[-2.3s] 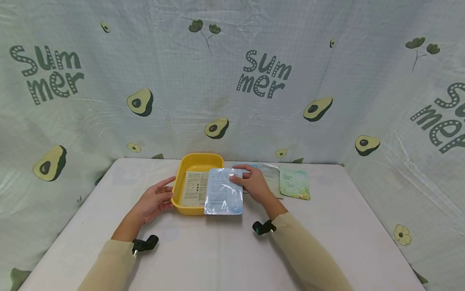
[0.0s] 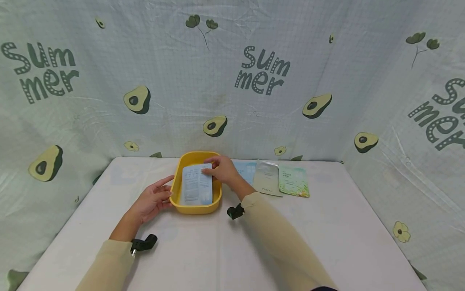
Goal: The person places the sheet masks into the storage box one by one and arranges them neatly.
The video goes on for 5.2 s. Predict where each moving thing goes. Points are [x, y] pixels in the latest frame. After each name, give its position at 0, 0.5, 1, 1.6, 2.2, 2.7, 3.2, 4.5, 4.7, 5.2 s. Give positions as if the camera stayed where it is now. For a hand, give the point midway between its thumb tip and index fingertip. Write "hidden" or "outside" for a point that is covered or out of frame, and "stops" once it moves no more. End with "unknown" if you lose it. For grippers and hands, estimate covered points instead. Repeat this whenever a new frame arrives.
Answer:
right hand: [200, 168] [204, 170] [206, 171] [210, 169] [226, 171] [244, 175] [259, 176] [292, 173] [293, 173] [296, 170]

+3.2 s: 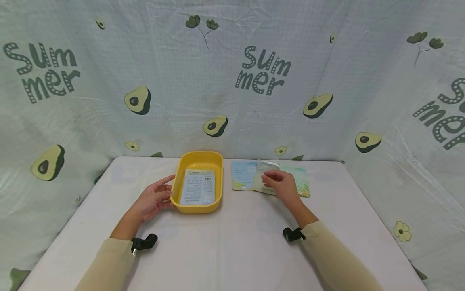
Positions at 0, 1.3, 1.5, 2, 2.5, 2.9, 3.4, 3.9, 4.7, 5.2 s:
right hand: [259, 176] [293, 173] stops

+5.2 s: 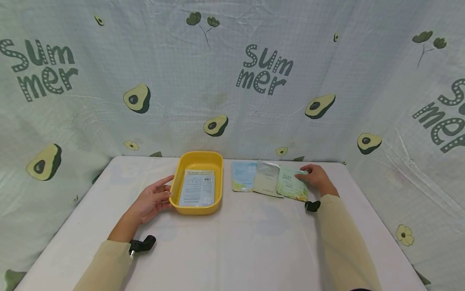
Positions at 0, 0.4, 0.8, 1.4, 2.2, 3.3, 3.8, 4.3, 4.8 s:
green floral sheet mask packet: [293, 184] [292, 184] [291, 185] [290, 185] [291, 184] [287, 193] [278, 202] [264, 210] [256, 211]
right hand: [296, 173] [297, 174] [295, 176] [295, 177] [296, 174] [293, 179] [283, 187] [268, 192] [258, 192]

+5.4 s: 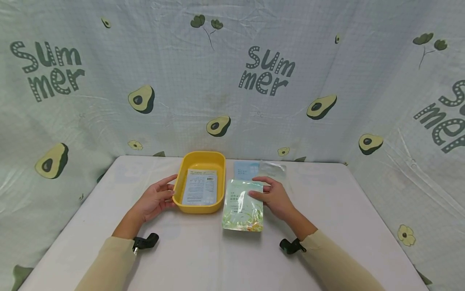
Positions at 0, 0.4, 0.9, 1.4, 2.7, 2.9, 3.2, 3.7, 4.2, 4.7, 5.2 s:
green floral sheet mask packet: [244, 205] [235, 199] [222, 194] [213, 189] [202, 182] [202, 182] [202, 183] [201, 184] [201, 185] [200, 185] [200, 189]
right hand: [247, 187] [238, 181] [227, 176] [218, 172] [206, 165] [206, 166] [207, 167] [207, 169] [209, 170] [211, 171] [215, 170]

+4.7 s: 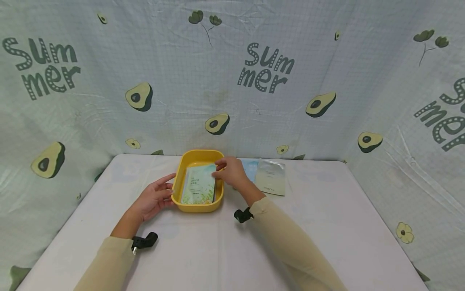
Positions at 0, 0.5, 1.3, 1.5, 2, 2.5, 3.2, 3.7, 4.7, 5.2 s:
right hand: [210, 169] [214, 169] [234, 172] [240, 175] [251, 180] [263, 180] [276, 176] [277, 173] [277, 168] [277, 166]

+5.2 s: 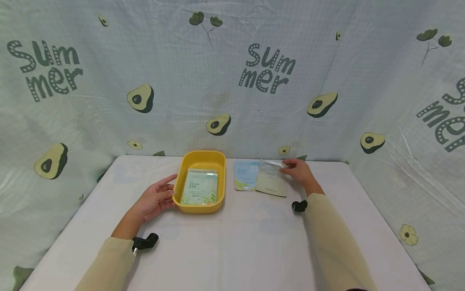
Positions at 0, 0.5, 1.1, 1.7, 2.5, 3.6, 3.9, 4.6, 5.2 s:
silver sheet mask packet: [272, 179] [272, 179] [280, 176] [279, 176] [276, 177] [275, 187] [273, 188] [269, 195] [271, 201]
right hand: [278, 167] [278, 166] [277, 165] [276, 165] [278, 168] [276, 172] [274, 175] [270, 181] [267, 185]

